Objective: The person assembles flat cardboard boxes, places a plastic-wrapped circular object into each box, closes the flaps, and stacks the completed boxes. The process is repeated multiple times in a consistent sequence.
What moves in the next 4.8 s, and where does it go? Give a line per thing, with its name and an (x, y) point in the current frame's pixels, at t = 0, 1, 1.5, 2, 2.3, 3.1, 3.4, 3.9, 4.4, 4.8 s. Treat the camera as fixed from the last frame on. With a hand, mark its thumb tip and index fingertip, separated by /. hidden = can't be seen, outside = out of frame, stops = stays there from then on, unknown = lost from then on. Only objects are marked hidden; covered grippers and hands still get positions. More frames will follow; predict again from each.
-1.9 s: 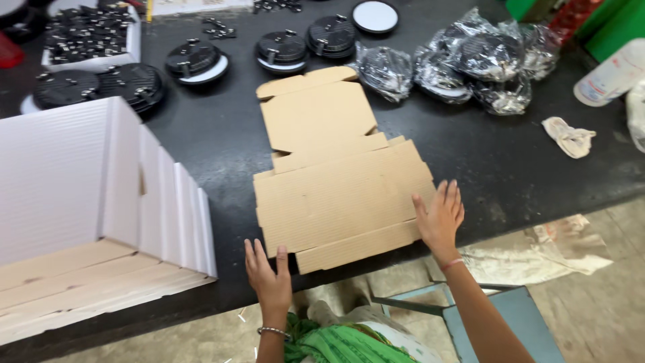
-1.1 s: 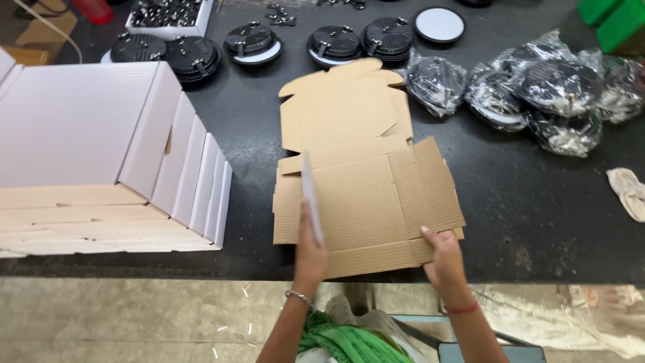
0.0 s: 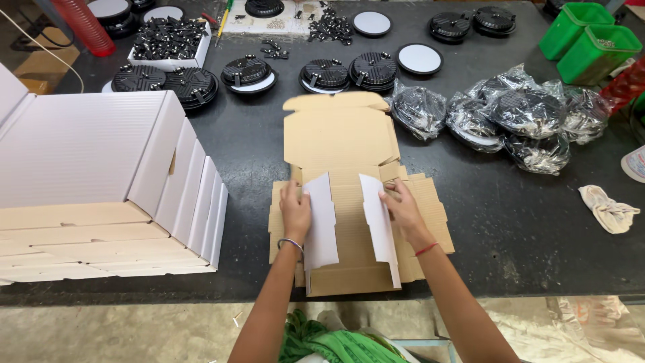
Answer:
white and brown cardboard box: (348, 212) (351, 221) (349, 226) (352, 220) (351, 210) (355, 209) (355, 212) (349, 209) (340, 204) (336, 207)
left hand: (308, 190)/(299, 176) (262, 200)/(274, 196) (326, 290)/(325, 263) (282, 254)/(275, 235) (288, 166)/(301, 165) (300, 183)/(295, 176) (314, 196)/(301, 189) (304, 214)/(298, 204) (292, 199)/(290, 197) (296, 225)/(286, 208)
right hand: (383, 191)/(390, 178) (436, 192)/(416, 195) (385, 293)/(391, 278) (371, 270)/(360, 263) (372, 264)/(360, 259) (361, 274)/(329, 260) (349, 270)/(330, 263) (347, 272)/(344, 267) (342, 269)/(341, 266) (337, 267)/(339, 264)

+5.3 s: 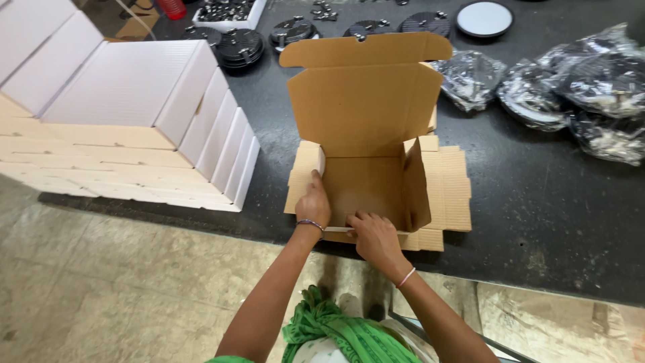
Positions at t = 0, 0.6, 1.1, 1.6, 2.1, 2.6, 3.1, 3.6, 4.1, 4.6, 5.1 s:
white and brown cardboard box: (365, 171) (365, 171) (373, 171) (376, 170) (373, 174) (371, 164) (365, 159) (364, 165) (366, 153) (370, 153) (368, 168)
plastic-wrapped round black light: (471, 78) (471, 78) (471, 78) (471, 78) (471, 78) (471, 78) (471, 78) (500, 61) (362, 170) (363, 183) (363, 183)
left hand: (319, 195)/(311, 169) (417, 202)/(409, 145) (429, 224)/(424, 163) (390, 184)/(391, 155) (426, 181)/(431, 183) (339, 154)/(333, 146) (317, 160)/(316, 152) (319, 152)/(317, 150) (316, 140)/(302, 139) (326, 98)/(310, 77) (324, 145)/(330, 122)
right hand: (352, 231)/(352, 227) (407, 217)/(400, 208) (441, 189)/(433, 186) (410, 204)/(430, 187) (425, 206)/(435, 199) (421, 201)/(428, 190) (453, 111)/(476, 84) (520, 66)/(526, 66) (382, 201)/(383, 175) (445, 105)/(470, 84) (443, 157)/(439, 133)

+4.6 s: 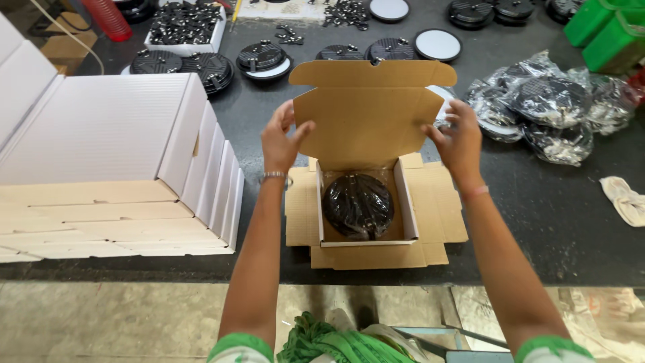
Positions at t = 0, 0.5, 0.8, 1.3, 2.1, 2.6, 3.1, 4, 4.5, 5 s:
white and brown cardboard box: (365, 176) (367, 191) (365, 213) (366, 202) (367, 149) (368, 148) (366, 148) (368, 150) (370, 164) (74, 127)
left hand: (312, 124)/(293, 103) (316, 171)/(320, 148) (325, 244)/(325, 216) (328, 239)/(320, 200) (316, 110)/(314, 108) (322, 106)/(320, 105) (330, 145)/(320, 113) (335, 148)/(326, 113) (272, 191)/(288, 173) (106, 184)/(50, 136)
right hand: (426, 125)/(447, 106) (432, 173)/(426, 151) (424, 242)/(410, 216) (419, 238)/(416, 212) (437, 115)/(436, 113) (428, 112)/(428, 101) (422, 145)/(427, 111) (414, 183)/(410, 184) (410, 164)/(391, 158) (226, 56)/(213, 45)

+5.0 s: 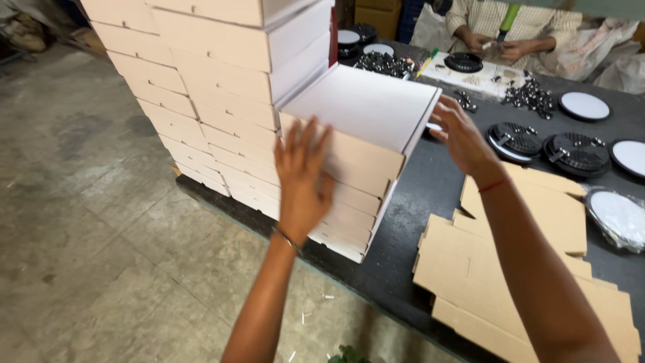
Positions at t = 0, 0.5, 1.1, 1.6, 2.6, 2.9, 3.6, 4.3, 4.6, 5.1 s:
white and brown cardboard box: (358, 126) (354, 115) (425, 126) stops
white and brown cardboard box: (509, 277) (509, 277) (509, 277) (518, 291) (500, 277) (496, 288) (493, 278) (497, 284) (498, 287) (510, 282)
left hand: (331, 168)/(330, 125) (410, 173)/(351, 127) (419, 290)/(398, 265) (424, 284)/(404, 266) (499, 342)/(479, 294) (450, 247)/(440, 245) (477, 253)/(478, 235) (408, 231)/(417, 233) (459, 351)/(464, 329) (459, 319)/(469, 284)
right hand: (443, 108)/(430, 96) (439, 110)/(427, 95) outside outside (479, 324)/(509, 297) (569, 287)/(550, 280) (520, 274)/(529, 259) outside/(598, 311) outside (499, 353)/(489, 322)

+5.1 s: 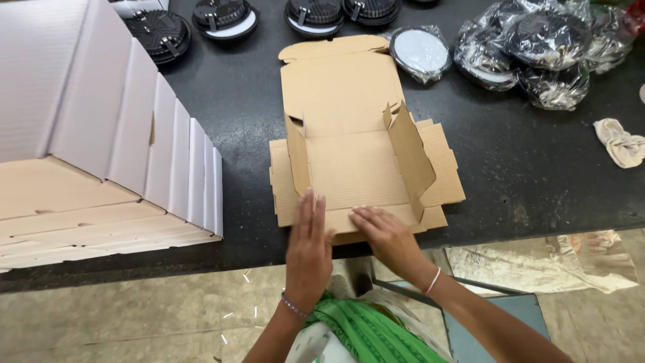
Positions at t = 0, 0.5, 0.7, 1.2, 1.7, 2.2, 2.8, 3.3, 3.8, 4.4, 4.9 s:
white and brown cardboard box: (355, 169) (354, 160) (357, 159) (356, 157) (357, 158) (354, 159) (341, 158) (350, 153) (353, 157) (341, 156) (343, 154)
left hand: (325, 234)/(316, 200) (290, 116)/(298, 120) (284, 115)/(287, 116) (284, 121)/(306, 136) (312, 140)/(301, 132) (302, 158)/(296, 150) (301, 178)/(282, 152) (311, 164)/(299, 136) (409, 191)/(389, 133) (382, 165)/(378, 138) (388, 152)/(393, 151)
right hand: (372, 232)/(355, 213) (372, 212)/(362, 207) (372, 212)/(361, 206) (368, 215)/(358, 209) (355, 220)/(334, 210) (349, 225)/(350, 213) (350, 222)/(346, 216) (375, 203)/(374, 190) (421, 149)/(409, 151) (379, 170)/(392, 154) (390, 170)/(393, 164)

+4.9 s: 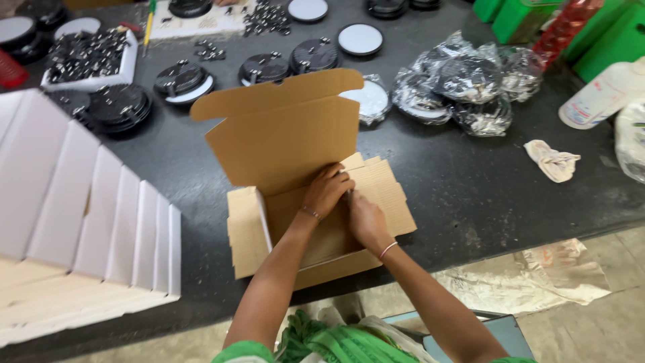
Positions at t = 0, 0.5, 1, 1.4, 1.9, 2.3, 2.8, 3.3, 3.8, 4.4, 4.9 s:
white and brown cardboard box: (304, 197) (303, 200) (302, 199) (302, 199) (302, 199) (304, 193) (317, 231) (313, 215) (298, 173) (298, 166) (299, 166)
plastic-wrapped round black light: (369, 101) (368, 94) (388, 75) (383, 192) (311, 224) (311, 224) hidden hidden hidden hidden hidden
left hand: (346, 190)/(351, 188) (338, 215)/(339, 187) (221, 305)/(206, 289) (223, 261)/(213, 249) (241, 167)/(201, 154) (257, 156)/(235, 144) (287, 283)/(281, 248) (275, 254)/(254, 222) (251, 164)/(240, 157) (237, 125)/(237, 133) (241, 130)/(238, 135)
right hand: (352, 207)/(354, 200) (356, 129)/(361, 111) (411, 67)/(410, 69) (423, 170)/(409, 169) (363, 138)/(371, 120) (344, 140)/(343, 113) (382, 239)/(358, 214) (377, 221)/(366, 192) (361, 147)/(355, 128) (351, 114)/(349, 109) (354, 124)/(347, 112)

